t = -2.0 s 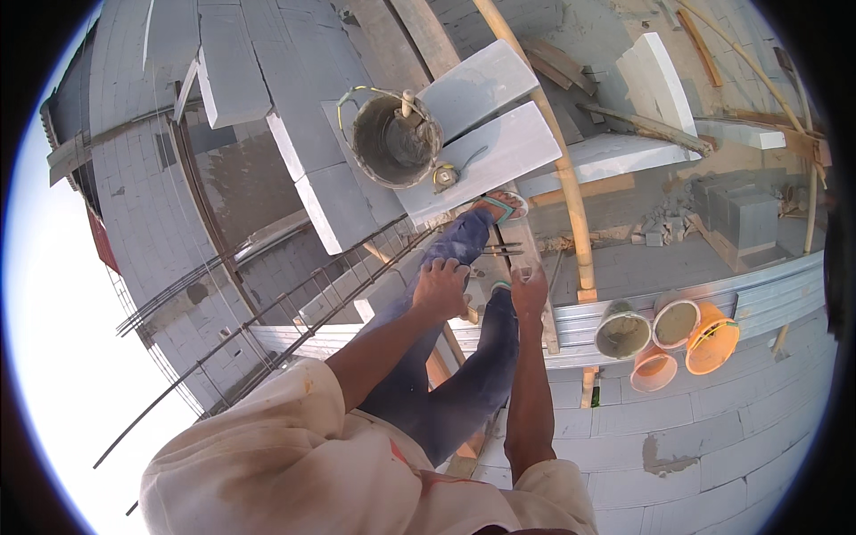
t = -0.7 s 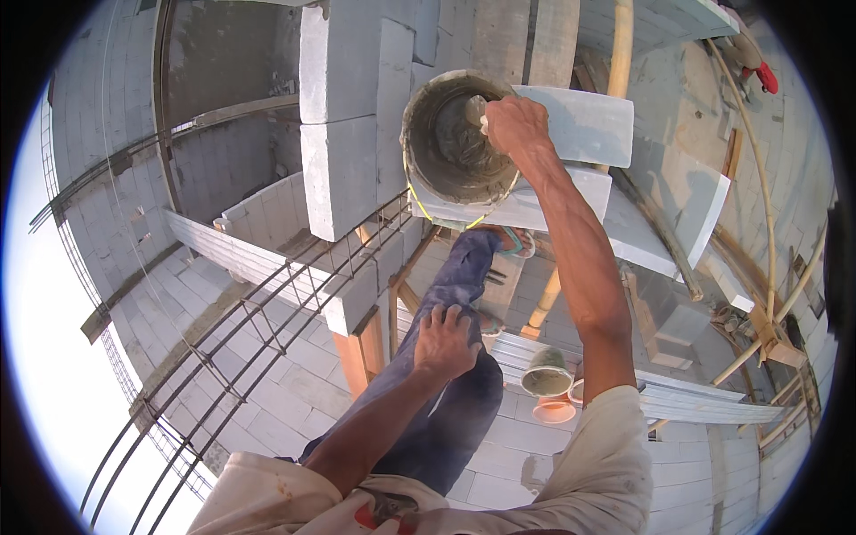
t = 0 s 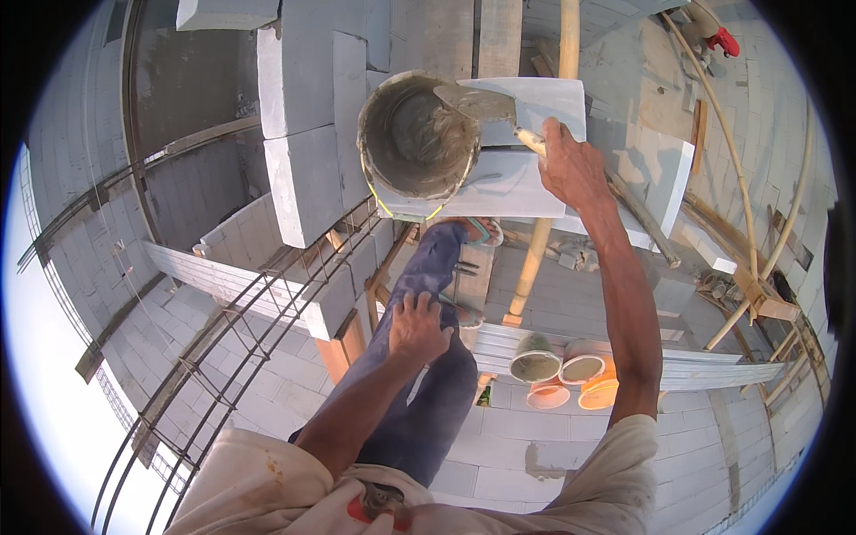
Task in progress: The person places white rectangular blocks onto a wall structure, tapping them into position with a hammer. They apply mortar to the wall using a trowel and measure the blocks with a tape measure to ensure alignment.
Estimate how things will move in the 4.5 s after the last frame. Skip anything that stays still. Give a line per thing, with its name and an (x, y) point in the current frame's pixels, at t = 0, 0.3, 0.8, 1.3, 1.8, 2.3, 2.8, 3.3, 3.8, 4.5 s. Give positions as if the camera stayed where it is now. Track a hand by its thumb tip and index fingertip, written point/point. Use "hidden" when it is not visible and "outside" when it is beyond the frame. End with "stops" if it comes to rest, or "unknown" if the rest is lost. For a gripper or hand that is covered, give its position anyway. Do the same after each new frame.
wooden-handled trowel: (498, 112) (513, 147) (505, 356) (473, 427) (454, 452) (455, 450) (441, 438) (452, 366) (480, 378) (483, 367)
pale green mortar bucket: (535, 361) (535, 361) (535, 361) (535, 361) (535, 361) (536, 358) (519, 386) (494, 395) (501, 364) (503, 363)
left hand: (449, 330)/(435, 306) (436, 326)/(428, 302) (442, 320)/(449, 298) (499, 332)/(518, 327) (554, 353)/(571, 336) (559, 360)/(573, 348) (534, 382)/(539, 374) (516, 395)/(514, 390) (523, 351)/(524, 347) (521, 350)/(523, 346)
right hand: (547, 153)/(553, 137) (548, 187)/(555, 179) (465, 370)/(465, 358) (467, 419)/(481, 405) (455, 440)/(470, 438) (460, 432)/(472, 438) (457, 421)/(464, 429) (454, 348)/(455, 345) (466, 374)/(467, 373) (492, 370)/(491, 369)

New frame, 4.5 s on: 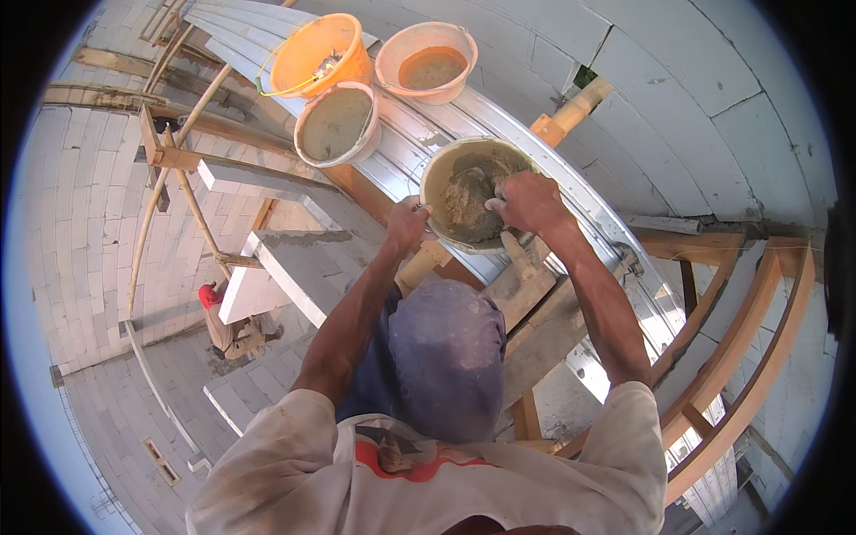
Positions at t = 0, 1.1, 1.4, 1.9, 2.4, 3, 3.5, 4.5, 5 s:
wooden-handled trowel: (506, 233) (505, 228) (505, 228) (505, 228) (505, 228) (505, 228) (541, 215) (520, 251) (523, 212)
pale green mortar bucket: (479, 193) (486, 195) (490, 196) (486, 194) (475, 195) (477, 193) (523, 201) (530, 208) (526, 200)
pinkish-orange water bucket: (427, 63) (472, 91) (496, 83) (516, 95) (463, 84) (445, 100) stops
left hand: (431, 206)/(433, 201) (438, 208)/(441, 205) (440, 204)/(441, 203) (438, 207)/(440, 207) (436, 207)/(438, 205) (437, 203)/(439, 199) (476, 160)/(470, 174) (491, 157)/(490, 164) (471, 152)/(474, 157)
right hand: (500, 199)/(508, 193) (518, 91)/(521, 88) (555, 80)/(559, 67) (577, 91)/(581, 79) (490, 91)/(494, 91) (494, 162)/(507, 147) (555, 239)/(566, 234) (517, 242)/(520, 262) (529, 216)/(515, 231)

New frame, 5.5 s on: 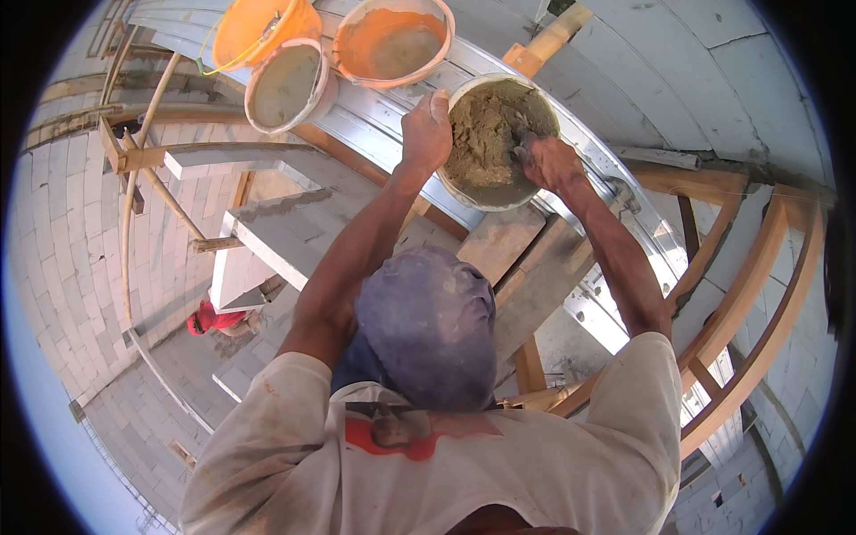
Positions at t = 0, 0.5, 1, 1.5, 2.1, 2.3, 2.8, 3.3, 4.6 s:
wooden-handled trowel: (519, 142) (512, 157) (492, 142) (540, 161) (504, 203) (486, 172) (518, 142) (508, 168) (529, 184)
right hand: (526, 158)/(535, 152) (534, 188)/(539, 178) (528, 157)/(528, 149) (547, 165)/(557, 160) (501, 194)/(512, 212) (489, 166)/(483, 188) (534, 189)/(542, 189) (540, 195)/(539, 183) (526, 189)/(538, 187)

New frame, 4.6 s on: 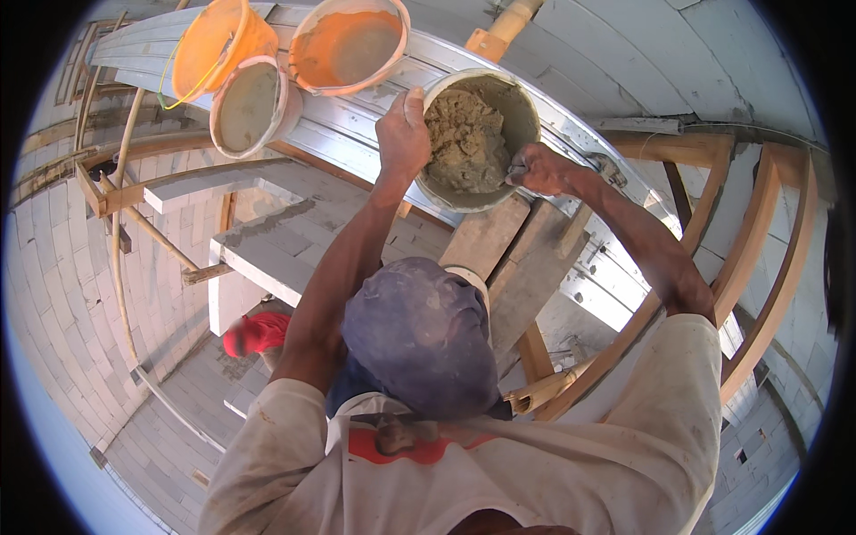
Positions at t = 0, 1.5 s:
wooden-handled trowel: (510, 173) (507, 127)
right hand: (508, 178)/(520, 174) (528, 167)/(525, 148)

